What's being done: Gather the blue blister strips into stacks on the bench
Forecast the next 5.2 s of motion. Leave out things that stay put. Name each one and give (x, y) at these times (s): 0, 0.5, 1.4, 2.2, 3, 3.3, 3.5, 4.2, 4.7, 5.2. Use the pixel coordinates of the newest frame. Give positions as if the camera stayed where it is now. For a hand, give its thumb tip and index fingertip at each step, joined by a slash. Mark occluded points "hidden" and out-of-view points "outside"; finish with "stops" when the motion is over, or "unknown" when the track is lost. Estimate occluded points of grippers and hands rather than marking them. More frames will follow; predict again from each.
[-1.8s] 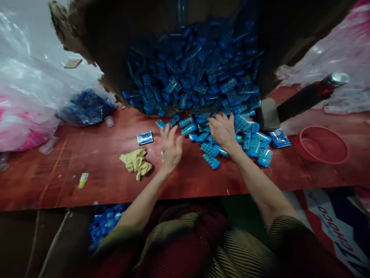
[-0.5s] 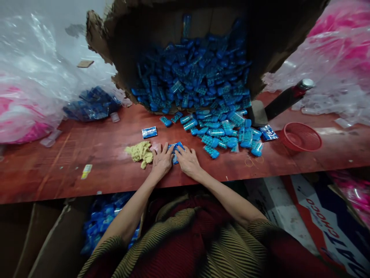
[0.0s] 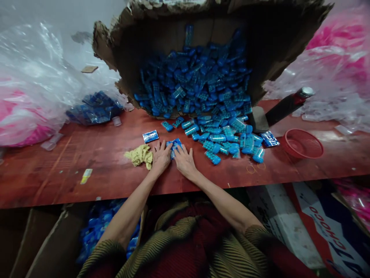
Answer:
crumpled yellow cloth: (140, 156) (144, 151) (182, 156) (156, 149) (147, 151) (139, 152) stops
left hand: (169, 149)/(171, 142) (151, 151)/(142, 144) (178, 153)/(179, 154) (159, 151)/(160, 149) (145, 152)/(143, 146) (129, 153)/(126, 147) (132, 156)/(126, 150) (173, 160)/(168, 156) (180, 159)/(177, 159) (181, 161)/(179, 161)
right hand: (174, 156)/(172, 148) (179, 157)/(177, 147) (191, 159)/(187, 154) (185, 153)/(182, 150) (191, 155)/(189, 145) (185, 158)/(181, 152) (178, 164)/(177, 154) (181, 158)/(179, 157) (181, 160)/(180, 151) (182, 158)/(182, 159)

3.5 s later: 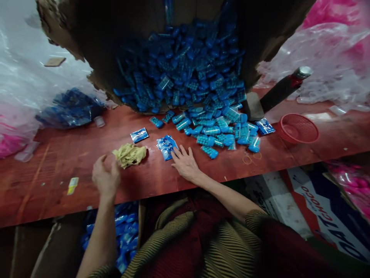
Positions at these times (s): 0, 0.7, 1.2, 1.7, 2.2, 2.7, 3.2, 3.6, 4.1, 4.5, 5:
blue printed sleeve: hidden hidden (171, 157) (170, 161) (162, 165) (157, 166) (162, 164) (170, 162) (172, 162) (171, 161) (175, 166)
blue blister-pattern container: (205, 141) (205, 141) (205, 141) (205, 141) (205, 141) (205, 141) (205, 141) (205, 141) (203, 139) (199, 142) (190, 144)
left hand: (120, 160)/(112, 153) (165, 160)/(159, 155) (172, 157)/(170, 158) (173, 160)/(172, 160) (165, 165)/(163, 166) (160, 165)/(157, 167) (166, 163)/(164, 164) (171, 160)/(171, 162) (168, 163)/(168, 165) (165, 162)/(166, 167) (172, 167)/(172, 168)
right hand: (171, 163)/(170, 152) (173, 156)/(172, 155) (173, 158)/(172, 149) (174, 156)/(175, 157) (169, 150)/(170, 156) (176, 151)/(174, 149) (167, 162)/(170, 167) (173, 157)/(178, 166) (201, 143)/(202, 136) (199, 146)/(199, 138) (174, 163)/(171, 155)

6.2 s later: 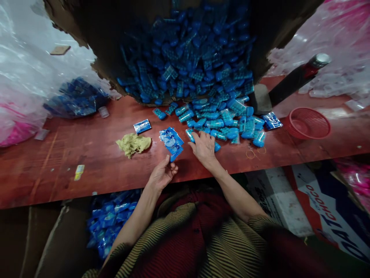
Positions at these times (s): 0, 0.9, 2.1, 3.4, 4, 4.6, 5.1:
blue blister-pattern container: (191, 136) (191, 136) (191, 136) (190, 137) (184, 152) (182, 156) (177, 157)
right hand: (191, 142)/(191, 135) (179, 154)/(177, 146) (180, 153)/(179, 141) (191, 141)/(191, 138) (184, 156)/(181, 148) (184, 160)/(181, 152) (180, 165)/(172, 160)

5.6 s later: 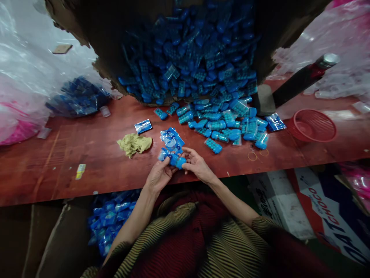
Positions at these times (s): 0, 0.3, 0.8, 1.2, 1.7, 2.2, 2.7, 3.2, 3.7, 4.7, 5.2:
blue printed sleeve: (173, 159) (177, 161) (179, 164) (180, 164) (178, 160) (108, 170) (102, 171) stops
blue blister-pattern container: (176, 161) (178, 161) (180, 165) (181, 164) (178, 160) (108, 170) (102, 171) stops
left hand: (171, 156)/(174, 153) (174, 158)/(177, 152) (179, 163)/(184, 158) (181, 162)/(186, 160) (180, 160)/(185, 158) (119, 178)/(132, 171) (164, 152)/(161, 148) (167, 149)/(162, 147) (169, 150)/(163, 146) (175, 149)/(174, 152) (177, 149)/(176, 151)
right hand: (181, 166)/(180, 148) (181, 170)/(180, 146) (182, 181)/(179, 146) (182, 177)/(179, 147) (181, 168)/(179, 145) (178, 150)/(175, 143) (178, 150)/(180, 148) (183, 146)/(182, 147) (179, 150)/(180, 150) (176, 148)/(178, 154) (178, 148)/(181, 156)

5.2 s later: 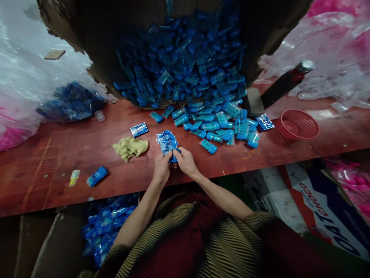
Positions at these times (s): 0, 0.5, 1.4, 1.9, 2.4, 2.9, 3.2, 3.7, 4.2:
blue blister-pattern container: (209, 146) (209, 146) (209, 146) (209, 146) (198, 150) (187, 156) (186, 157) (185, 156) (182, 157)
left hand: (174, 150)/(173, 153) (172, 152)/(173, 158) (169, 153)/(171, 160) (169, 152)/(171, 158) (168, 152)/(168, 159) stops
right hand: (174, 150)/(177, 158) (176, 147)/(179, 159) (177, 158)/(172, 152) (178, 153)/(173, 147) (198, 153)/(196, 147) (188, 161)/(184, 153) (188, 162)/(183, 154) stops

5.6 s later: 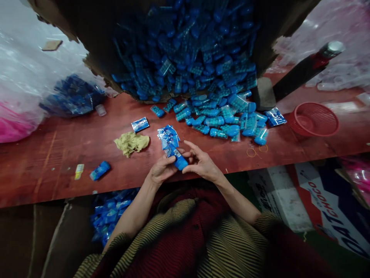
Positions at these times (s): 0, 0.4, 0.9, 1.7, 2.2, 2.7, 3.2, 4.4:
blue blister-pattern container: (179, 161) (181, 160) (182, 158) (179, 158) (177, 156) (176, 156) stops
left hand: (177, 157)/(182, 151) (181, 160)/(186, 155) (184, 158)/(189, 156) (182, 156)/(186, 156) (175, 150)/(182, 154) (181, 158)/(184, 155) (181, 154)/(186, 154) (181, 153)/(180, 153)
right hand: (181, 172)/(182, 143) (183, 174)/(183, 144) (185, 170)/(180, 150) (184, 168)/(177, 151) (180, 167)/(177, 152) (182, 166)/(178, 152) (181, 165)/(178, 152) (181, 163)/(180, 153)

